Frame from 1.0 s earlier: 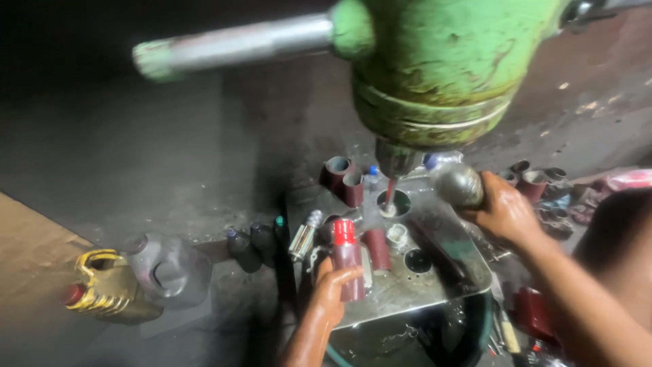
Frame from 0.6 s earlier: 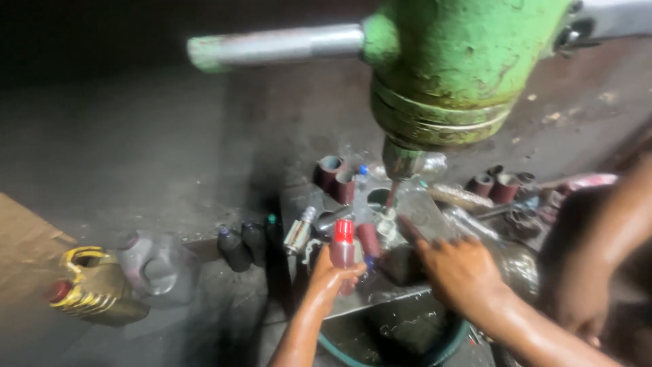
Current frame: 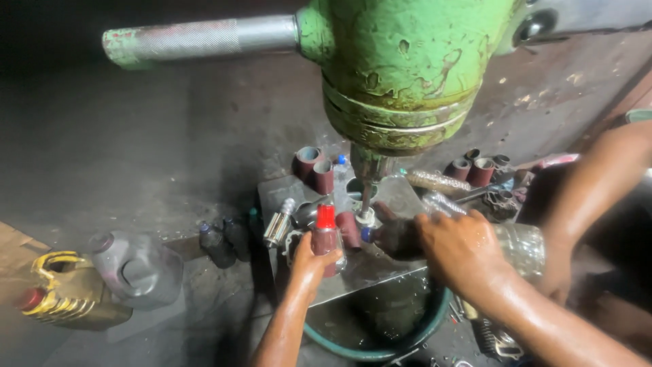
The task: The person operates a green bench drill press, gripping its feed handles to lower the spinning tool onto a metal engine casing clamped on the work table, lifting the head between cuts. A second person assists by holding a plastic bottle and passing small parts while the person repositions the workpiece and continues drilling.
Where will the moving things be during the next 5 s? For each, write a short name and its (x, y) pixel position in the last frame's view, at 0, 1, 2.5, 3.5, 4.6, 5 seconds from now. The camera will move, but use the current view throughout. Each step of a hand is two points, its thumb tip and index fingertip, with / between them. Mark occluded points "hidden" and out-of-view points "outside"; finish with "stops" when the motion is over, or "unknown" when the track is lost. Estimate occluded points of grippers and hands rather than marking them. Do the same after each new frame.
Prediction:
maroon sanding roll with red tip: (326, 241) (330, 232) (330, 245) (330, 253) (337, 253) (330, 246)
clear blue-capped bottle of dark liquid: (453, 243) (457, 249) (454, 254) (456, 259) (457, 255) (453, 255)
left hand: (340, 253)/(327, 232) (339, 245)/(315, 219) (341, 238)/(338, 232) (324, 243)/(332, 239) (348, 250)/(344, 241) (340, 243)/(329, 228)
right hand: (437, 248)/(428, 225) (434, 245)/(431, 232) (431, 249)/(429, 239) (433, 252)/(432, 243) stops

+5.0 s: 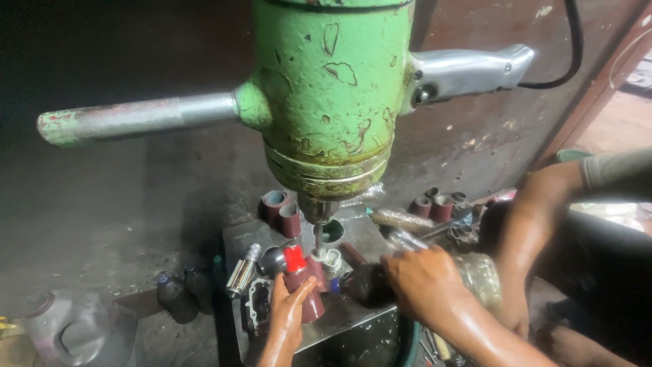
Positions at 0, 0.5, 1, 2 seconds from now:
left hand: (312, 279)/(301, 265) (320, 293)/(309, 272) (310, 283)/(301, 271) (313, 282)/(305, 266)
right hand: (400, 281)/(399, 272) (397, 275)/(391, 261) (398, 272)/(395, 263) (393, 277)/(395, 273)

